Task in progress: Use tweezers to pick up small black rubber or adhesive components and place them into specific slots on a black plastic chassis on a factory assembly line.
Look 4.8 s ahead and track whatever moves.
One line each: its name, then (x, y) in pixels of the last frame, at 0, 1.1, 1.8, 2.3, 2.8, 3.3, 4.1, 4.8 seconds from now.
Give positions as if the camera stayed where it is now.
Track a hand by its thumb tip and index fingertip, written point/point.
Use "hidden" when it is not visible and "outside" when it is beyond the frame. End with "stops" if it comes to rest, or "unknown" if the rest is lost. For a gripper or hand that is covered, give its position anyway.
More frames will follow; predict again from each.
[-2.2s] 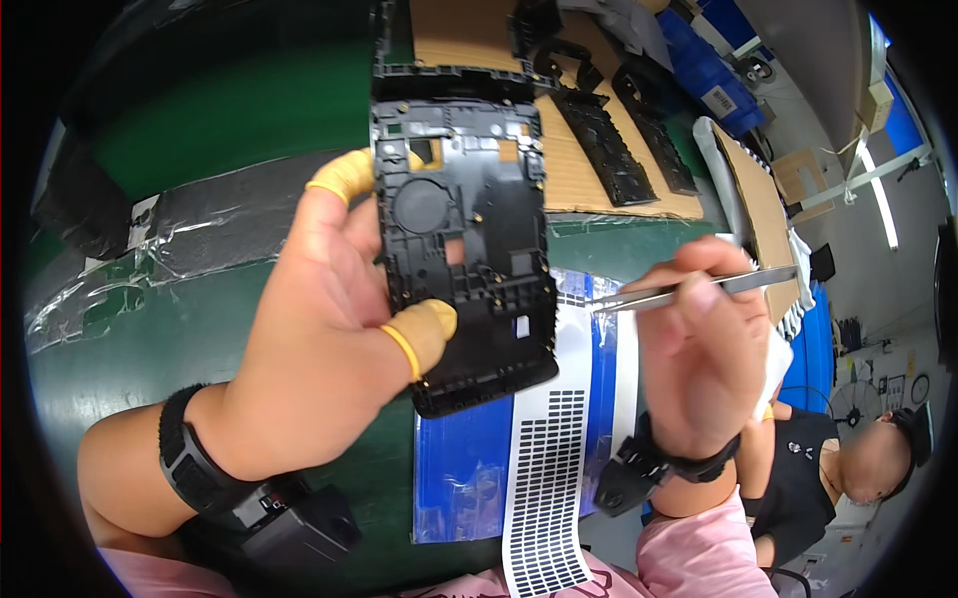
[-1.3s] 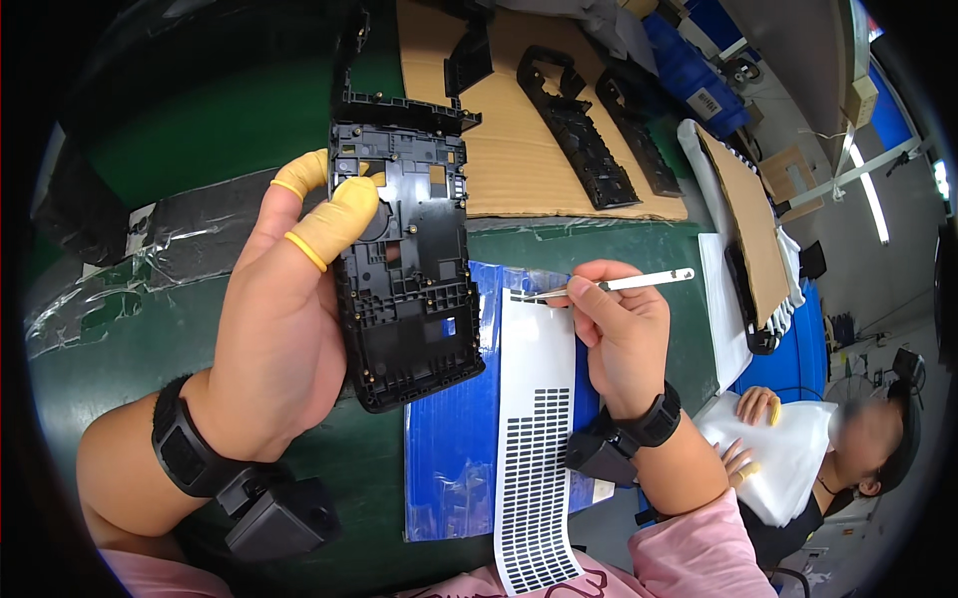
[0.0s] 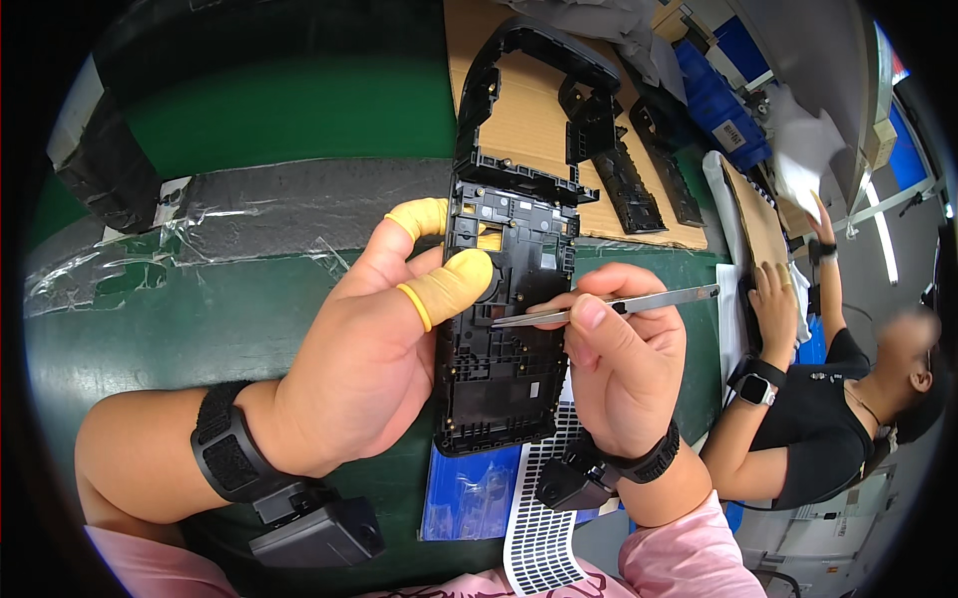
metal tweezers: (606, 308) (726, 270) (705, 321) (674, 323) (665, 308) (642, 303) (641, 319) (608, 329)
black plastic chassis: (512, 254) (494, 247) (395, 64) stops
black plastic chassis: (617, 167) (617, 167) (615, 165) (551, 96) (505, 231) (492, 239) (502, 252) (513, 254)
left hand: (478, 247)/(489, 217) (475, 298)/(464, 202) (603, 126)/(567, 106) (597, 64)/(583, 56) (474, 204)/(487, 195) (448, 181)/(496, 202) (453, 207)/(507, 215) (465, 215)/(511, 222)
right hand: (588, 314)/(594, 275) (744, 268)/(735, 242) (701, 312)/(698, 300) (652, 320)/(651, 309) (635, 305)/(631, 296) (613, 300)/(616, 289) (613, 326)/(617, 292) (582, 336)/(590, 303)

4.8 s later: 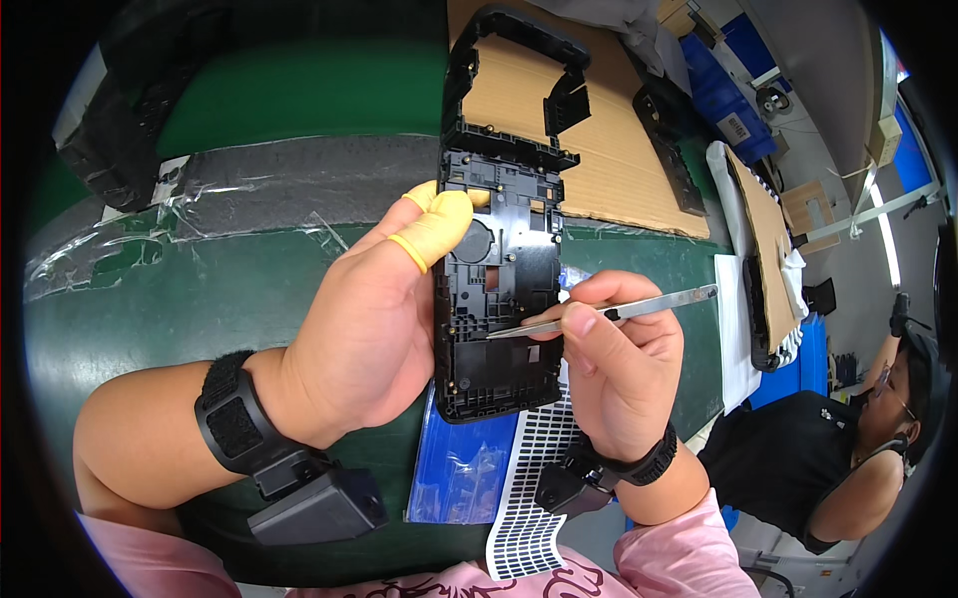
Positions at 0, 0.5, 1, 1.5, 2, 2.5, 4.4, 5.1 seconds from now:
metal tweezers: (606, 314) (610, 305) (654, 283) (641, 281) (645, 283) (607, 281) (600, 284) (598, 285)
black plastic chassis: (503, 232) (505, 225) (492, 193) (483, 208) (488, 215) (502, 231) hidden hidden
left hand: (446, 184)/(499, 194) (508, 300)/(501, 185) (501, 269)/(484, 147) (424, 143)/(491, 166) (430, 162)/(487, 168) (449, 186)/(500, 177) unknown
right hand: (577, 321)/(586, 285) (576, 314)/(582, 279) (635, 275)/(635, 259) (612, 275)/(613, 261) (626, 274)/(627, 255) (586, 284)/(592, 246) (576, 284)/(578, 251) (573, 287)/(577, 251)

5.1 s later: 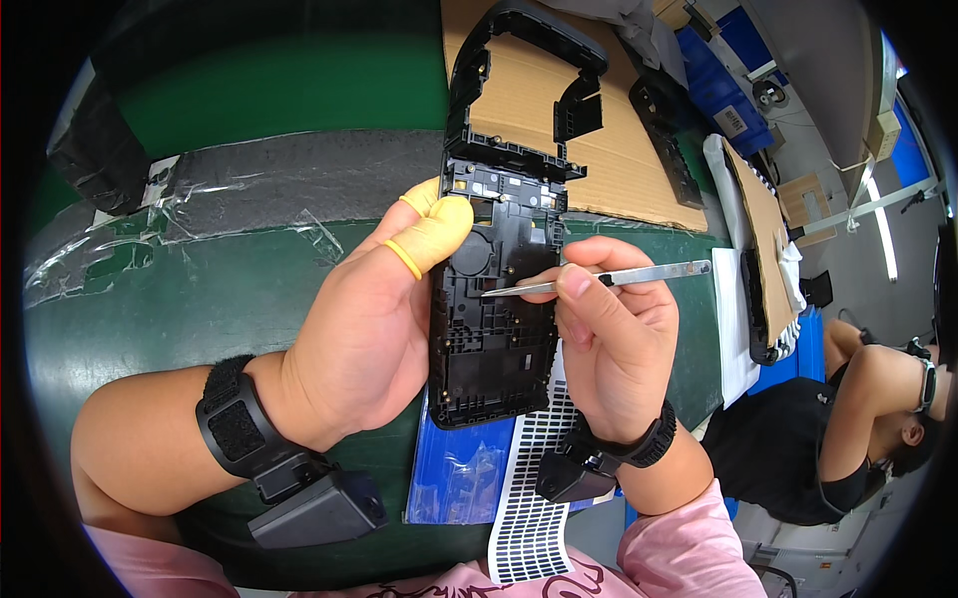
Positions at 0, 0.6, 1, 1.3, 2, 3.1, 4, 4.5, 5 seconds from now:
metal tweezers: (599, 280) (669, 261) (692, 327) (820, 551) hidden hidden hidden hidden hidden
right hand: (574, 282)/(577, 244) (664, 255)/(656, 231) (661, 361)/(645, 329) outside unknown

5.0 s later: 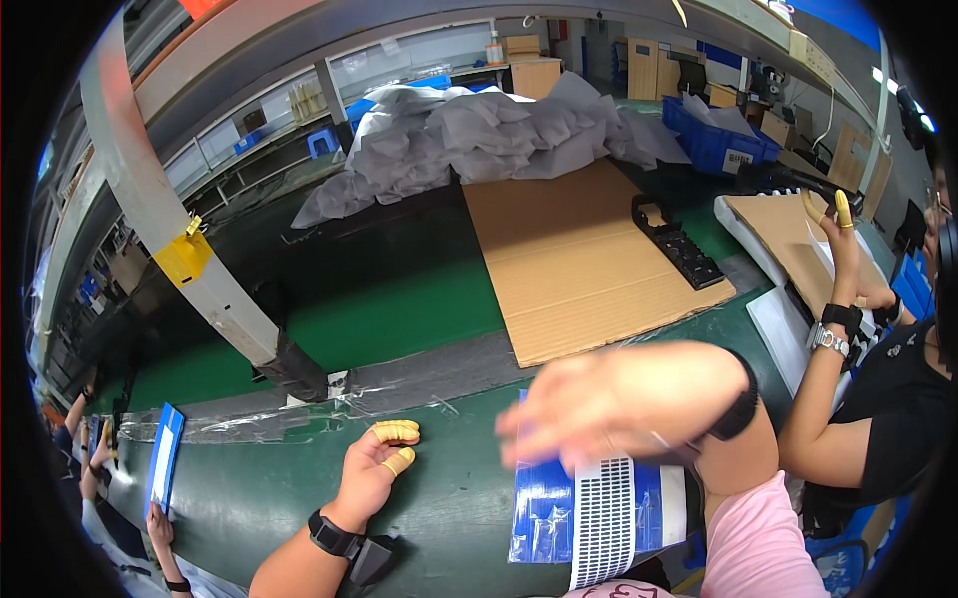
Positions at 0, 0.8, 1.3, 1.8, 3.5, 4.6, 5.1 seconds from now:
metal tweezers: hidden (603, 308) (666, 373) (678, 384) (669, 362) (657, 344) (670, 366)
black plastic chassis: hidden (605, 259) (605, 259) (605, 259) (605, 259) (526, 328) (559, 389)
left hand: (410, 456)/(410, 434) outside (389, 591)/outside outside outside/(406, 593) (482, 298)/(470, 284) (510, 400)/(522, 383)
right hand: (576, 462)/(523, 445) (576, 300)/(556, 315) (682, 334)/(650, 353) (693, 351)/(656, 368) (664, 359)/(643, 360) (643, 338)/(635, 344) (651, 364)/(655, 366)

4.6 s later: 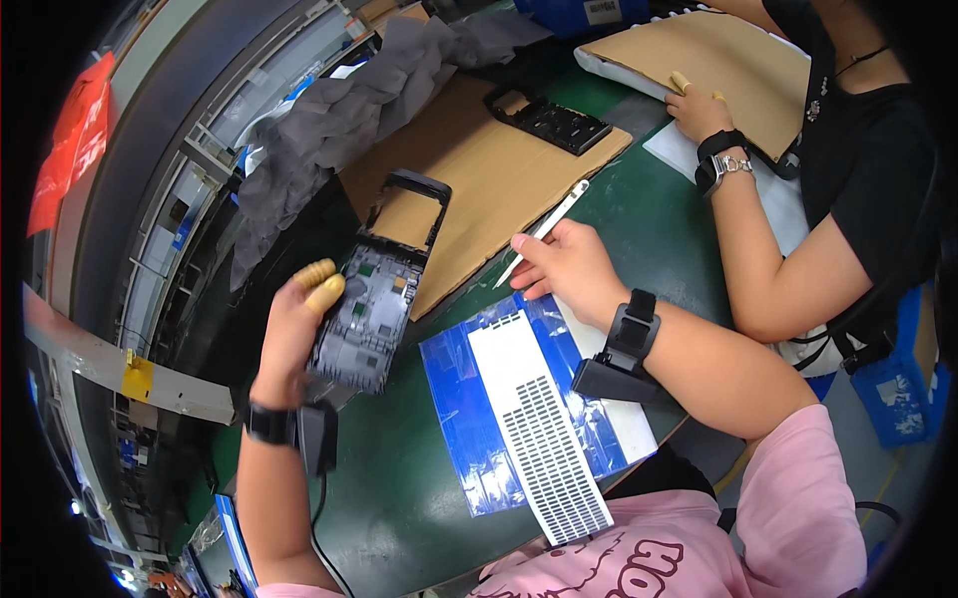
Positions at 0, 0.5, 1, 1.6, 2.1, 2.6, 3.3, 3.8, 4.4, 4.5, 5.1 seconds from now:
metal tweezers: (542, 233) (568, 251) (565, 256) (488, 268) (456, 333) (457, 333) (462, 331) (553, 261) (562, 262) (563, 261) (552, 260)
black plastic chassis: (377, 287) (430, 331) (423, 332) (401, 327) (381, 332) (378, 336) (393, 332) (368, 317) (360, 326) (359, 330) (383, 322)
left hand: (336, 278)/(334, 268) (404, 358)/(415, 335) (387, 354)/(413, 336) (381, 351)/(393, 321) (368, 352)/(386, 319) (370, 356)/(388, 320) (429, 397)/(388, 327) (376, 389)/(345, 322) (293, 391)/(328, 349) (293, 398)/(331, 360) (358, 357)/(362, 322)
right hand: (516, 235)/(520, 244) (542, 258)/(554, 257) (543, 265)/(558, 257) (463, 274)/(486, 257) (445, 350)/(457, 319) (448, 345)/(460, 319) (443, 343)/(460, 320) (530, 266)/(545, 258) (540, 266)/(554, 252) (540, 267)/(554, 255) (534, 260)/(548, 247)

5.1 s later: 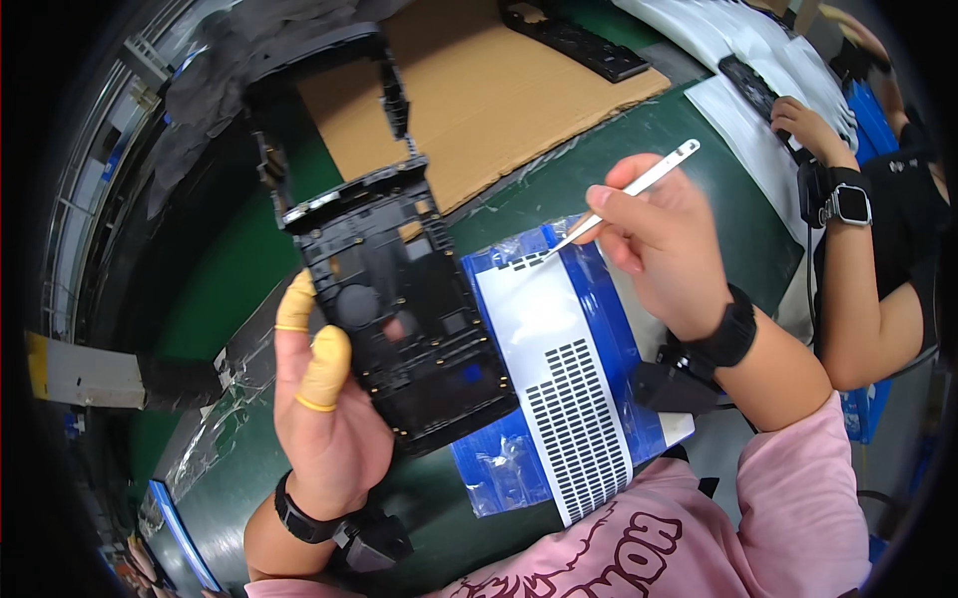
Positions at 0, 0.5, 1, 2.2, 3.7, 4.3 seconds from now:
metal tweezers: (621, 197) (504, 262) (510, 262) (581, 185) (649, 149) (654, 105)
black plastic chassis: (578, 42) (578, 42) (578, 42) (578, 42) (578, 42) (489, 13)
black plastic chassis: (382, 266) (392, 278) (395, 280) (393, 282) hidden hidden
left hand: (321, 326)/(320, 260) (331, 340)/(354, 265) (334, 352)/(359, 268) (362, 333)/(337, 270) (483, 26)/(449, 34) (445, 3)/(437, 11)
right hand: (601, 193)/(613, 179) (471, 257)/(492, 222) (482, 255)/(501, 228) (574, 163)/(580, 153) (639, 119)/(620, 123) (618, 87)/(600, 70)

